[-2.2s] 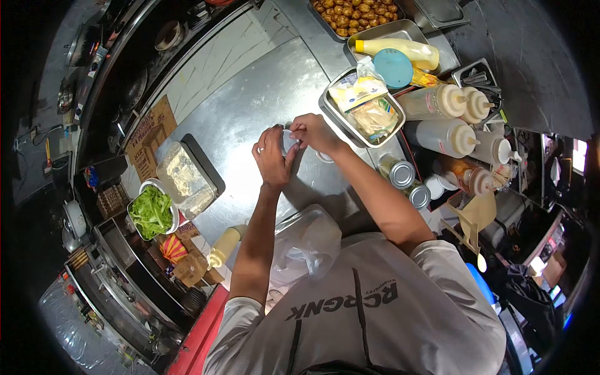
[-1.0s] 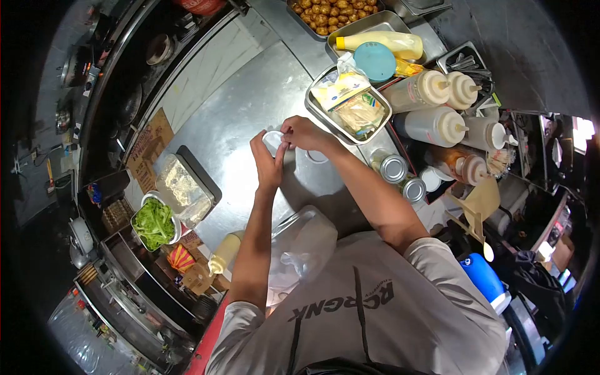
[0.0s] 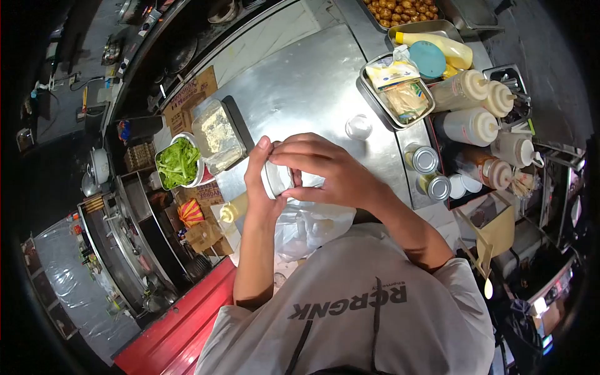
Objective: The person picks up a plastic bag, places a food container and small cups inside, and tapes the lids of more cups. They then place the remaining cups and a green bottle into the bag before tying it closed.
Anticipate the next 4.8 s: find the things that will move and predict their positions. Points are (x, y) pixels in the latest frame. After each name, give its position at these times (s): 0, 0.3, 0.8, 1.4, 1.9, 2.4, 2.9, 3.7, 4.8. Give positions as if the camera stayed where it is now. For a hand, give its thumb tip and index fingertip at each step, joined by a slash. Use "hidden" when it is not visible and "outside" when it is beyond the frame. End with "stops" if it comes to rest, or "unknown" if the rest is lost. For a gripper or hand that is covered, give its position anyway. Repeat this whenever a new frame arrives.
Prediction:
small lidded plastic sauce cup: (278, 178) (282, 188) (287, 185) (336, 157) (348, 187) (374, 284) (461, 312) (557, 263) hidden
small lidded plastic sauce cup: (358, 128) (358, 128) (358, 128) (360, 127) (365, 150) (416, 248) (483, 295) (558, 258) hidden
left hand: (255, 136)/(286, 151) (263, 147)/(285, 159) (256, 156)/(284, 166) (343, 133)/(343, 140) (354, 152)/(353, 161) (401, 253)/(399, 253) (483, 295)/(480, 294) (561, 258)/(558, 255) unknown
right hand: (289, 197)/(275, 161) (289, 205)/(278, 172) (292, 211)/(297, 173) (362, 132)/(371, 116) (368, 145)/(361, 137) (435, 247)/(422, 231) (498, 301)/(494, 287) (565, 262)/(561, 253) unknown

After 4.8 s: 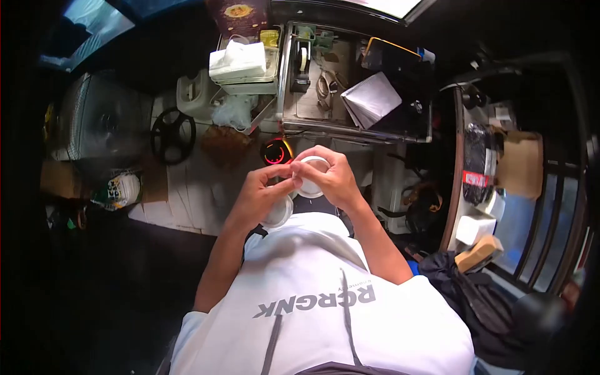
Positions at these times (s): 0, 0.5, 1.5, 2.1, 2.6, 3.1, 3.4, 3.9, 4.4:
small lidded plastic sauce cup: (278, 211) (256, 167) (322, 108) (326, 120) (311, 109) (313, 99) stops
small lidded plastic sauce cup: (312, 177) (267, 114) (354, 60) (361, 64) (336, 69) (318, 79) (297, 86) (297, 80) (300, 92)
left hand: (295, 182)/(302, 174) (267, 132)/(272, 113) (343, 99)/(347, 78) (331, 95)/(326, 97) (304, 93)/(301, 100) (316, 91)/(319, 96) (294, 100)/(296, 103) (297, 95)/(293, 77) (302, 103)/(303, 81)
right hand: (295, 167)/(296, 165) (282, 103)/(279, 108) (343, 74)/(338, 70) (351, 74)/(347, 72) (331, 72)/(330, 77) (312, 83)/(317, 81) (304, 71)/(308, 74) (303, 87)/(306, 92) (308, 94)/(310, 96)

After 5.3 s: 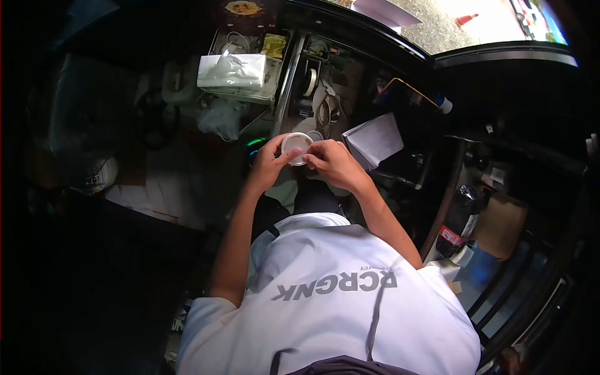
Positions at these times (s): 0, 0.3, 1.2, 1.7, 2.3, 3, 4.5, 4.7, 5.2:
small lidded plastic sauce cup: (297, 148) (296, 149) (290, 162) (297, 146) (288, 147) (287, 149) (316, 163) (318, 164) (335, 170)
left hand: (298, 149)/(298, 141) (298, 149)/(297, 142) (301, 169)/(300, 155) (296, 154)/(304, 106) (282, 153)/(311, 111) (282, 152)/(309, 110) (318, 165)/(321, 140) (318, 169)/(323, 141) (339, 175)/(336, 148)
right hand: (307, 157)/(310, 160) (309, 161)/(312, 162) (320, 154)/(315, 134) (303, 104)/(302, 108) (305, 123)/(304, 125) (319, 132)/(319, 132) (327, 150)/(323, 143) (330, 156)/(333, 135) (348, 165)/(347, 151)

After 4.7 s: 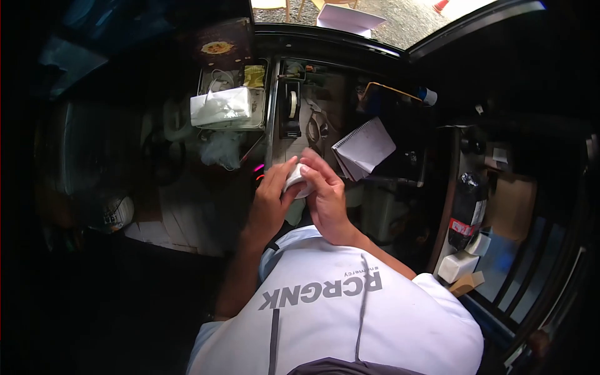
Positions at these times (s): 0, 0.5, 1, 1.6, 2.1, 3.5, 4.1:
small lidded plastic sauce cup: (312, 159) (312, 159) (311, 161) (311, 170) (283, 173) (290, 165) (285, 166)
small lidded plastic sauce cup: (299, 181) (322, 183) (391, 168) stops
left hand: (298, 185)/(296, 160) (324, 187)/(318, 163) (313, 168)/(300, 157) (319, 172)/(306, 163) (290, 181)/(285, 138) (283, 159)/(290, 154) (285, 163)/(289, 159)
right hand: (306, 171)/(307, 152) (330, 177)/(329, 164) (383, 168)/(400, 156) (301, 128)/(303, 126) (294, 142)/(295, 143) (295, 177)/(296, 157) (295, 179)/(290, 152)

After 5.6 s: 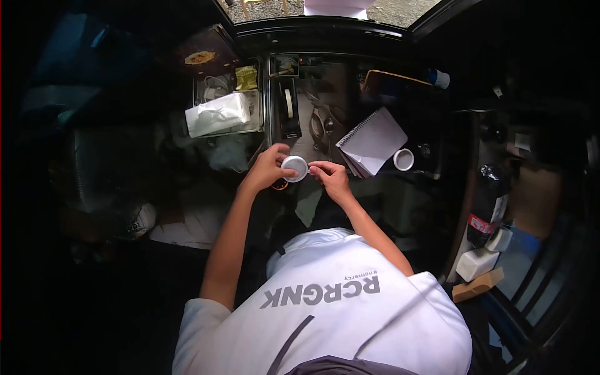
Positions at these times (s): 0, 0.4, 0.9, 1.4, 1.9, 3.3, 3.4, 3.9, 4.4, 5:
small lidded plastic sauce cup: (294, 169) (294, 187) (287, 193) (289, 198) (279, 194) (284, 216) (287, 217) (300, 221) (303, 222) (305, 212)
left hand: (294, 176)/(287, 145) (287, 176)/(296, 164) (286, 187)/(291, 173) (286, 191)/(292, 175) (289, 196)/(285, 173) (278, 206)/(269, 164) (284, 208)/(273, 163) (304, 217)/(291, 161) (309, 224)/(299, 167) (308, 199)/(304, 181)
right hand: (311, 168)/(309, 166) (292, 176)/(289, 172) (287, 182)/(281, 173) (295, 178)/(289, 168) (290, 197)/(282, 189) (313, 178)/(311, 161) (319, 196)/(312, 156) (330, 200)/(310, 189) (331, 200)/(315, 178) (331, 221)/(325, 192)

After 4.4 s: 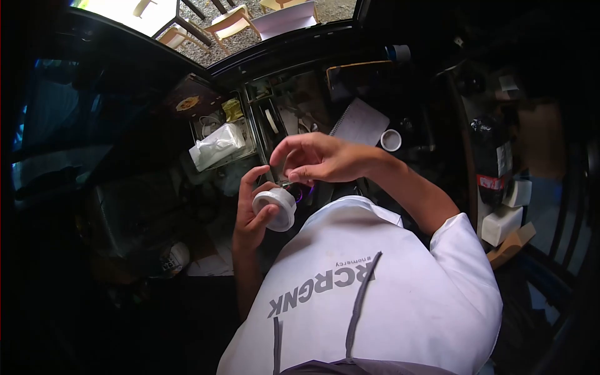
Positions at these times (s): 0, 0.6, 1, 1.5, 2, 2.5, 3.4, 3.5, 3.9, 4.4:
small lidded plastic sauce cup: (275, 209) (275, 201) (302, 192) (270, 245) (272, 329) (308, 372) outside outside outside outside
small lidded plastic sauce cup: (391, 141) (391, 141) (391, 141) (392, 144) (267, 329) outside outside outside hidden hidden
left hand: (276, 208)/(265, 167) (274, 190)/(271, 177) (304, 181)/(306, 175) (258, 243)/(267, 234) (269, 332)/(266, 326) (308, 371)/(307, 367) outside outside outside outside
right hand: (288, 184)/(274, 171) (302, 205)/(285, 180) (382, 155)/(388, 144) (381, 148)/(394, 137) (278, 338)/(252, 331) (312, 374)/outside outside outside outside outside

